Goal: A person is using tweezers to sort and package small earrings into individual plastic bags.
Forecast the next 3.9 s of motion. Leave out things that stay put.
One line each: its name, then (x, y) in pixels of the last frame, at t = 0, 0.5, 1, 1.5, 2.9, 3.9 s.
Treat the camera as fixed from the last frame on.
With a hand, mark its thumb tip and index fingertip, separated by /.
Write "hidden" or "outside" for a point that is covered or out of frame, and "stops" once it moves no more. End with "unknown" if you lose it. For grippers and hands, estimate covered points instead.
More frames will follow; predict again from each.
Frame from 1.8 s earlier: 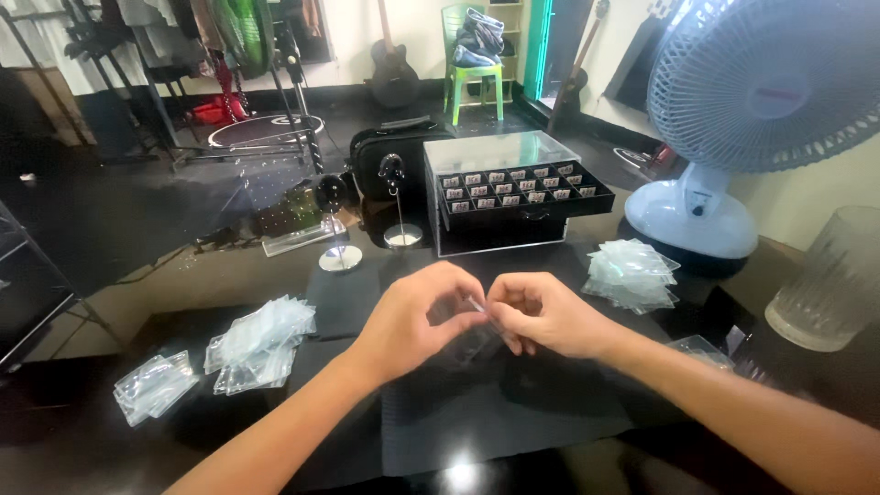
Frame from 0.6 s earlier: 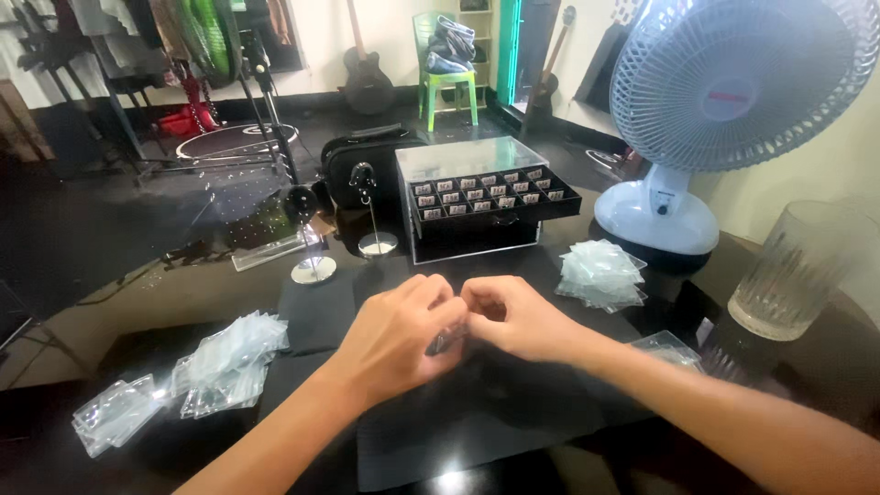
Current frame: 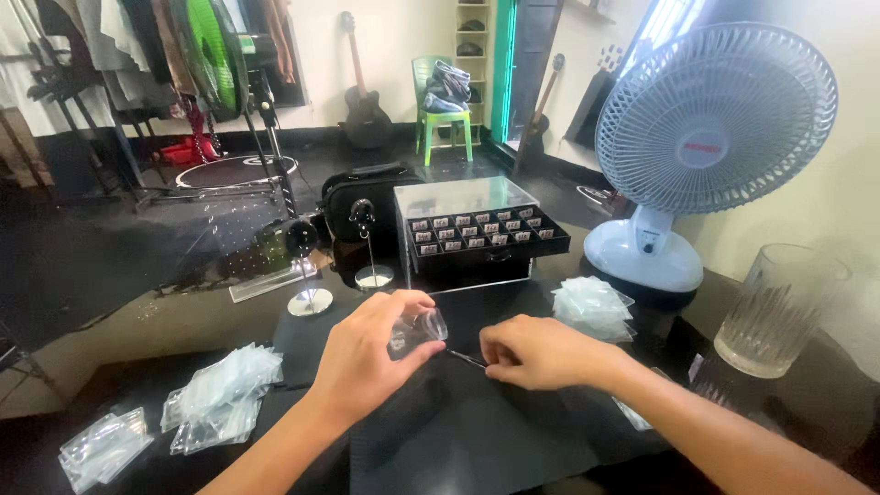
metal tweezers: (472, 360) (548, 202) (532, 205) (521, 213) (531, 210) (470, 282)
small clear zip bag: (418, 330) (422, 341) (425, 345) (430, 345) stops
left hand: (440, 346)/(429, 311) (442, 356)/(434, 324) (444, 360)/(439, 328) (452, 363)/(445, 329) (451, 359)/(448, 319) (459, 355)/(444, 323)
right hand: (491, 372)/(502, 370) (536, 216)/(536, 210) (519, 217)/(524, 215) (510, 227)/(514, 230) (519, 221)/(525, 223) (457, 296)/(463, 293)

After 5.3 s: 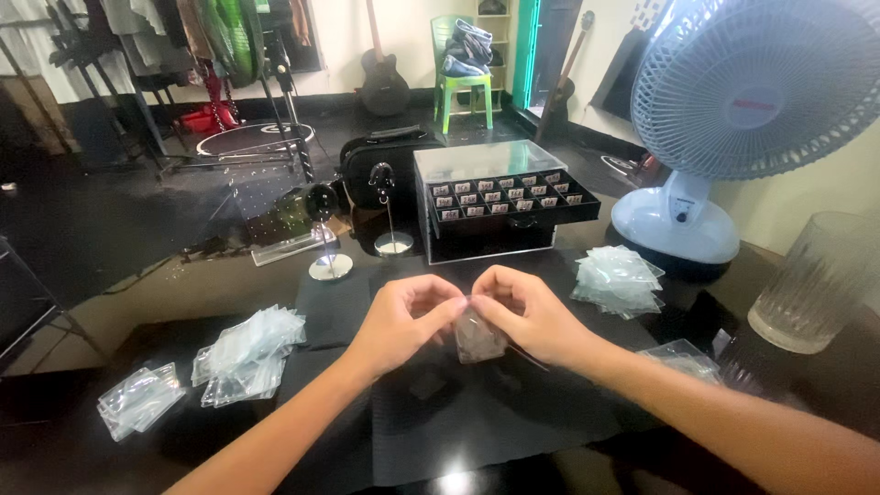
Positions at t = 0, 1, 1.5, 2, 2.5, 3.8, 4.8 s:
small clear zip bag: (477, 334) (482, 342) (477, 342) (469, 340) (465, 338) (615, 270) hidden
left hand: (464, 303)/(465, 304) (466, 315)/(466, 310) (467, 311)/(466, 311) (470, 315)/(465, 313) (472, 314)/(465, 311) (263, 327)/(252, 310) (239, 327)/(230, 337)
right hand: (474, 302)/(470, 305) (477, 313)/(471, 314) (474, 313)/(472, 313) (476, 314)/(469, 314) (477, 311)/(472, 310) (610, 232)/(629, 243) (556, 279)/(565, 285)

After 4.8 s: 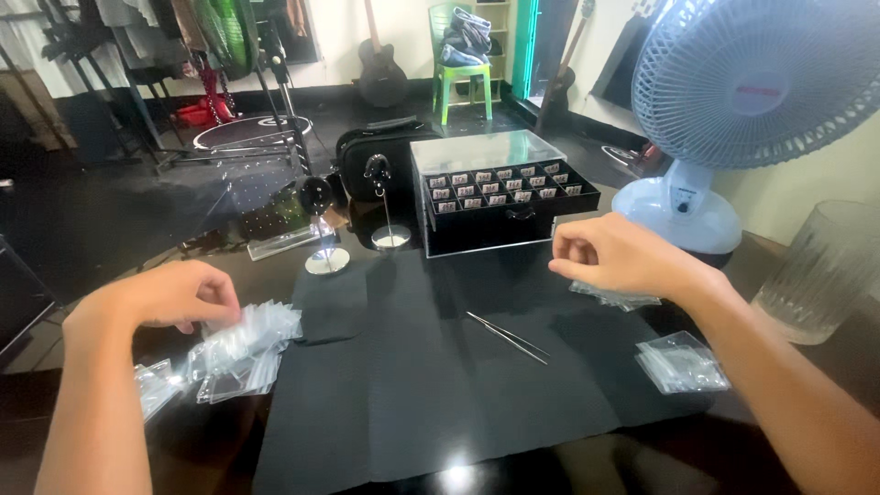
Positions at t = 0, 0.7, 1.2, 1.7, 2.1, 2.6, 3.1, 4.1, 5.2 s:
small clear zip bag: hidden hidden (257, 326) (250, 304) (439, 309) (442, 328) (451, 350) (468, 361) (450, 340)
left hand: (237, 320)/(228, 330) (247, 326)/(249, 323) (242, 341)/(244, 325) (263, 311)/(241, 305) (470, 314)/(462, 274) (461, 308)/(461, 304) (465, 332)/(453, 329) (491, 375)/(465, 348) (467, 353)/(461, 324)
right hand: (557, 268)/(566, 274) (554, 274)/(565, 276) (553, 273)/(563, 281) (542, 279)/(548, 279) (470, 306)/(462, 308) (459, 314)/(467, 321) (463, 332)/(470, 342) (477, 347)/(470, 348) (497, 340)/(514, 336)

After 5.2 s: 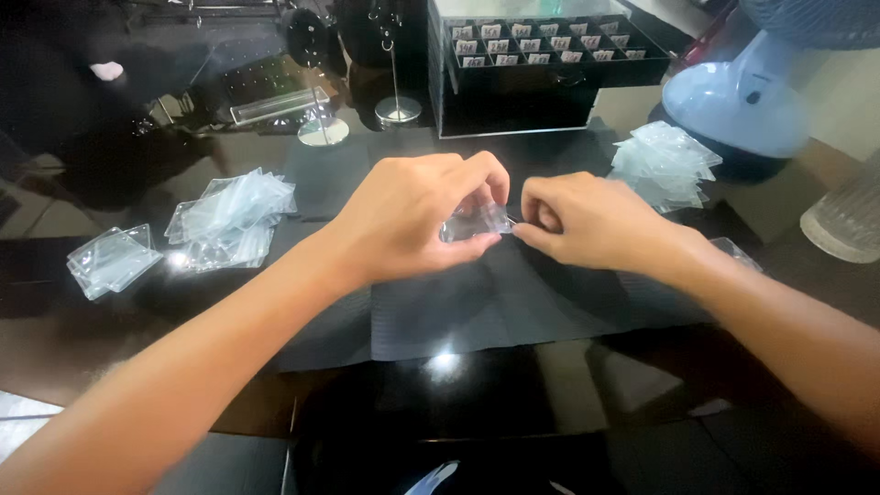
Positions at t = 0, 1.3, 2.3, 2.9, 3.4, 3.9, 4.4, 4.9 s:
metal tweezers: (520, 224) (532, 174) outside (644, 2) outside outside outside outside
small clear zip bag: (476, 221) (480, 197) (461, 163) (472, 179) stops
left hand: (493, 238)/(492, 203) (506, 216)/(505, 178) (488, 173)/(486, 146) (495, 189)/(498, 161) (495, 182)/(490, 156) stops
right hand: (522, 232)/(543, 228) (511, 192)/(511, 221) outside (610, 25)/(631, 17) (628, 5)/(655, 2) (622, 13)/(650, 8) (620, 9)/(648, 7) (631, 1)/(653, 3)

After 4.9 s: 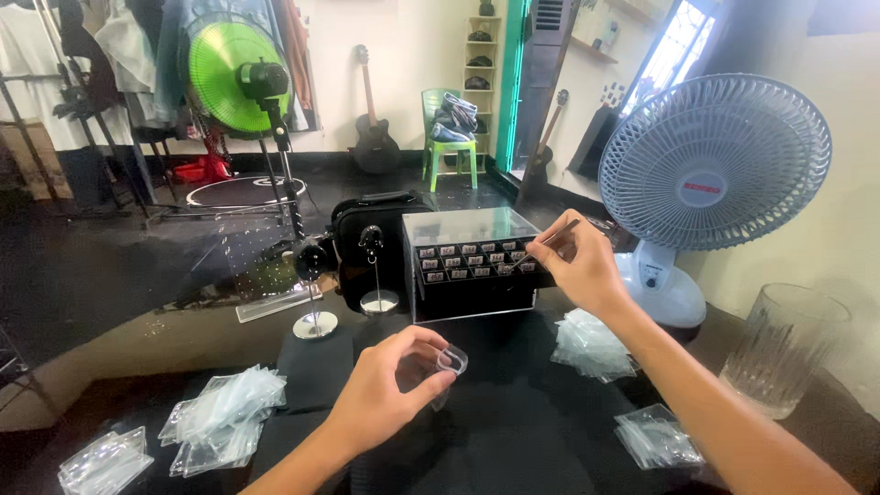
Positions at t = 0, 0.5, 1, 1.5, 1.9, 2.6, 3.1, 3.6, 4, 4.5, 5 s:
metal tweezers: (545, 243) (546, 244) (547, 245) (544, 245) (542, 248) (547, 245) (510, 288) (516, 296) (518, 429) stops
small clear zip bag: (437, 368) (438, 370) (441, 373) (441, 374) (441, 375) (441, 375) (441, 373) (434, 368) (434, 378) (461, 378) (453, 385)
tiny earring: hidden hidden hidden hidden hidden (505, 270) (469, 326) hidden hidden hidden (452, 396)
left hand: (452, 376)/(448, 353) (452, 378)/(446, 356) (455, 381)/(449, 359) (455, 381)/(448, 357) (455, 382)/(449, 357) (454, 381)/(449, 359) (457, 380)/(447, 361) (452, 368)/(438, 341) (455, 369)/(443, 363) (443, 357)/(444, 355) (447, 361)/(447, 367)
right hand: (530, 246)/(544, 248) (527, 250)/(544, 250) (527, 250)/(542, 249) (530, 246)/(545, 248) (526, 254)/(541, 253) (532, 245)/(547, 246) (497, 290)/(512, 284) (503, 303)/(498, 297) (486, 359)/(481, 359) (465, 355)/(464, 356) (459, 367)/(452, 364)

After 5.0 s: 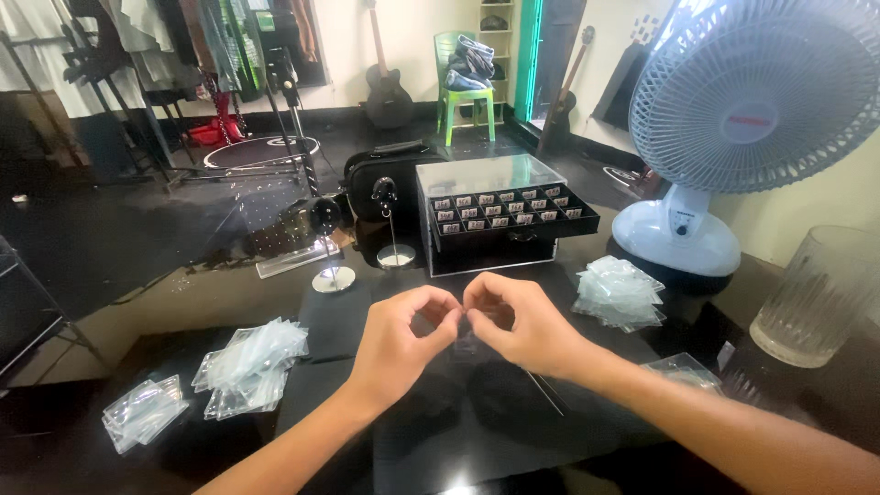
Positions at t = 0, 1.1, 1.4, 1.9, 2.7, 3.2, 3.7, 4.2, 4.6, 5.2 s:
small clear zip bag: (466, 336) (468, 331) (466, 325) (466, 325) (606, 266) (608, 285) hidden hidden hidden hidden
small clear zip bag: hidden hidden hidden hidden hidden hidden (229, 338) (250, 350) (252, 348) (270, 337)
left hand: (459, 312)/(459, 317) (460, 311)/(457, 315) (458, 306)/(456, 310) (452, 301)/(452, 303) (436, 310)/(445, 305) (315, 291)/(294, 316) (246, 351)/(245, 318) (227, 358)/(247, 331) (235, 367)/(238, 353) (286, 324)/(286, 327)
right hand: (472, 318)/(464, 315) (474, 313)/(470, 309) (472, 310)/(470, 304) (475, 305)/(470, 293) (609, 254)/(618, 259) (612, 251)/(644, 266) (553, 337)/(582, 333) (551, 335)/(572, 339) (548, 335)/(565, 343) (514, 318)/(516, 327)

